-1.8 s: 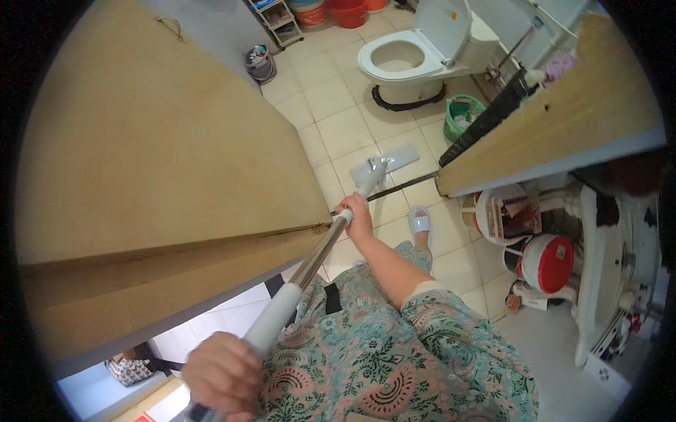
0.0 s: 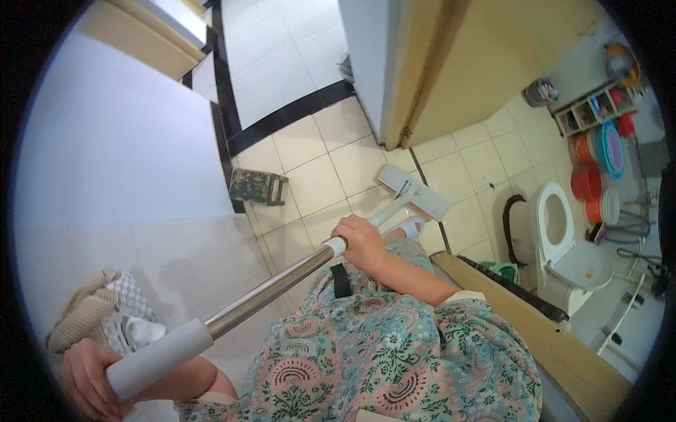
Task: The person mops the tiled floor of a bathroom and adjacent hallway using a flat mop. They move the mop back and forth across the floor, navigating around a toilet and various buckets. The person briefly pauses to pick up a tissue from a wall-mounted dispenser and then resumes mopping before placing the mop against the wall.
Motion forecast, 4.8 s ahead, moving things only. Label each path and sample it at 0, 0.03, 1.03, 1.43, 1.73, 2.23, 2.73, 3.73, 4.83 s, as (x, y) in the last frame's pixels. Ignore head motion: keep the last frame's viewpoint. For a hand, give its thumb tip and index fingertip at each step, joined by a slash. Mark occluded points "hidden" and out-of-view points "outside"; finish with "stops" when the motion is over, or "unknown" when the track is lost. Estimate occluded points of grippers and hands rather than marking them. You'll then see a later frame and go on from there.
flat mop with metal pole: (328, 250) (318, 254) (459, 203) (528, 179) (551, 168) (573, 189) (567, 148) (531, 87) (597, 99)
right hand: (340, 239)/(340, 237) (332, 241)/(332, 239) (435, 206)/(446, 193) (498, 181)/(508, 173) (501, 172)/(506, 169) (524, 183)/(527, 194) (521, 140)/(524, 151) (489, 94)/(493, 101) (553, 96)/(555, 95)

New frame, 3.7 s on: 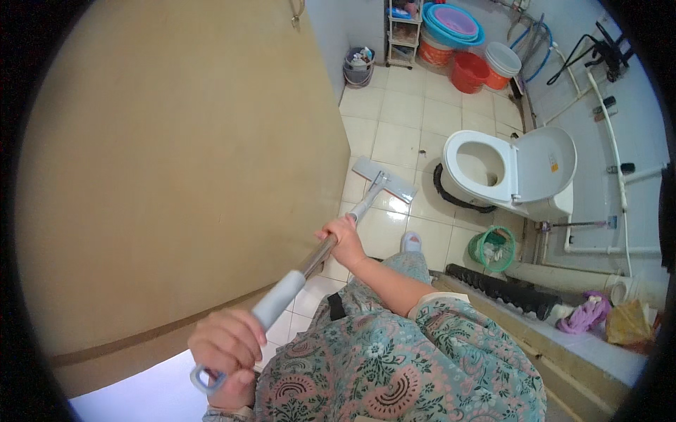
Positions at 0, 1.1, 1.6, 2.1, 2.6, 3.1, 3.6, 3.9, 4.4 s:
flat mop with metal pole: (328, 243) (402, 99) (372, 42) outside (441, 2) (472, 11) outside outside outside
left hand: (255, 374)/(231, 367) (436, 2)/(402, 4) outside outside outside outside outside outside outside
right hand: (319, 235)/(328, 234) (364, 144)/(364, 140) (348, 83)/(349, 80) (363, 35)/(366, 38) (407, 32)/(412, 36) (445, 35)/(450, 41) (403, 9)/(404, 8) outside (424, 3)/(427, 5)

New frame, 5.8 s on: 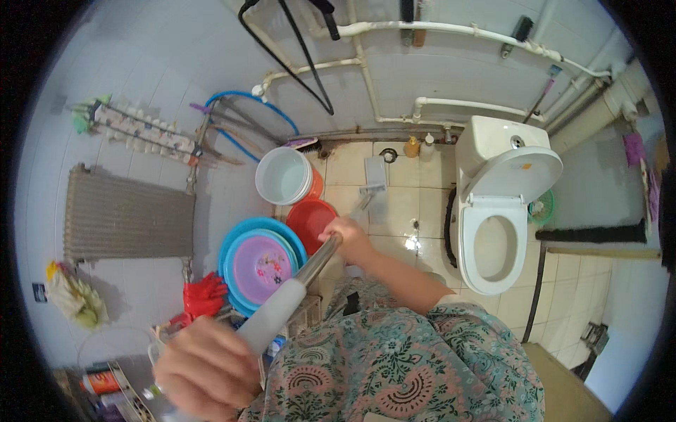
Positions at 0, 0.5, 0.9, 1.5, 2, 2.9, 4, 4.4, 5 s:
flat mop with metal pole: (331, 246) (305, 227) (307, 196) (258, 237) (373, 337) (497, 338) (364, 333) (414, 337) (502, 325)
left hand: outside/(223, 407) (104, 311)/(111, 312) (139, 221)/(147, 218) (57, 234)/(68, 239) (119, 355)/(126, 336) (434, 394)/(442, 392) (150, 388)/(158, 384) outside/(475, 409) (387, 232)/(387, 231)
right hand: (322, 239)/(327, 236) (330, 227)/(328, 222) (336, 197)/(333, 193) (285, 228)/(285, 224) (364, 302)/(368, 299) (494, 312)/(496, 309) (353, 303)/(358, 301) (406, 294)/(427, 279) (553, 300)/(550, 309)

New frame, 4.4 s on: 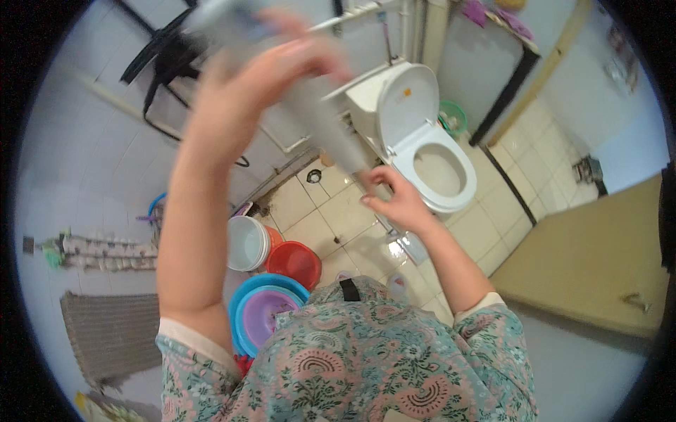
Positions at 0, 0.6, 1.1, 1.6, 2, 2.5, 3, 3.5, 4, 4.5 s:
flat mop with metal pole: (364, 177) (445, 155) (446, 134) (435, 107) (455, 101) (434, 147) (393, 133) (395, 119) (395, 123) (392, 127)
left hand: (297, 60)/(315, 53) (331, 192)/(331, 194) (314, 230)/(312, 233) (309, 184)/(308, 186) (317, 150)/(316, 151) (318, 156)/(318, 152) (323, 160)/(324, 152) (329, 162)/(325, 155) (332, 149)/(333, 139) (331, 156)/(329, 157)
right hand: (365, 201)/(370, 181) (452, 105)/(461, 114) (466, 92)/(474, 95) (457, 68)/(464, 68) (434, 106)/(438, 109) (403, 154)/(407, 155) (367, 147)/(372, 148) (370, 142)/(374, 143) stops

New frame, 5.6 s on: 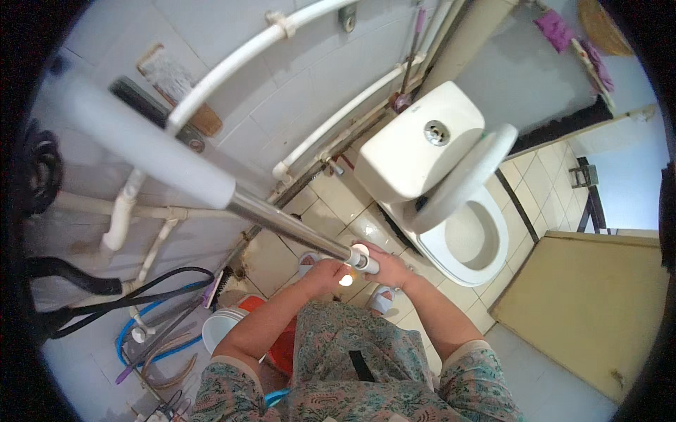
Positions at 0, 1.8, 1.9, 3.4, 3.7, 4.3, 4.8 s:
flat mop with metal pole: (333, 250) (533, 313) (534, 313) (549, 335) (541, 319) (543, 336) (547, 343)
orange pump bottle: (346, 277) (433, 146) (434, 144) (441, 138) stops
white pump bottle: (359, 252) (472, 294) (473, 295) (433, 287) (365, 181) (469, 91) (479, 85)
left hand: (347, 268)/(343, 269) (435, 106)/(443, 114) (435, 103)/(443, 111) (439, 298)/(436, 278) (373, 171)/(351, 141) (474, 87)/(467, 68) (455, 58)/(465, 39)
right hand: (368, 277)/(361, 245) (486, 315)/(493, 312) (486, 316)/(493, 312) (515, 330)/(518, 329) (512, 313)/(516, 313) (534, 315)/(533, 321) (535, 321)/(532, 328)

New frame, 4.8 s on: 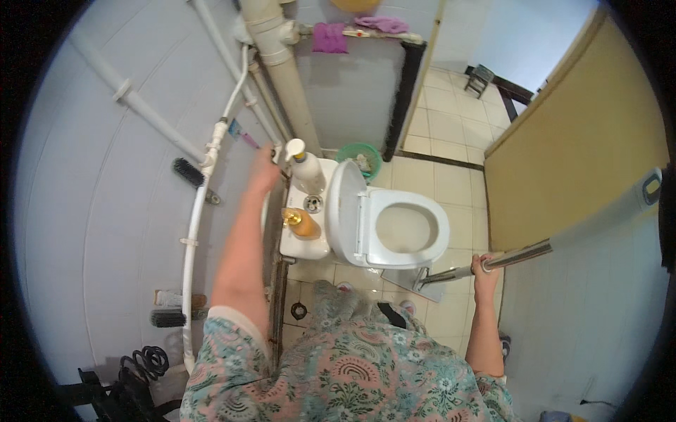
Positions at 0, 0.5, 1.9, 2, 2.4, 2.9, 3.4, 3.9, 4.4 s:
flat mop with metal pole: (502, 261) (528, 244) (528, 171) (524, 169) (580, 119) (588, 108) (597, 112) (523, 160) (549, 232)
left hand: (277, 166)/(273, 147) (587, 218)/(591, 161) (579, 101)/(574, 108) (574, 99)/(571, 104) (572, 99)/(566, 101) (568, 98)/(563, 98) (566, 104)/(560, 105) (561, 81)/(557, 81) (620, 193)/(608, 192)
right hand: (474, 257)/(479, 262) (505, 241)/(510, 245) (505, 186)/(508, 196) (504, 185)/(507, 194) (506, 185)/(509, 182) (500, 183)/(512, 179) (501, 190)/(513, 184) (497, 188)/(504, 188) (496, 246)/(500, 239)

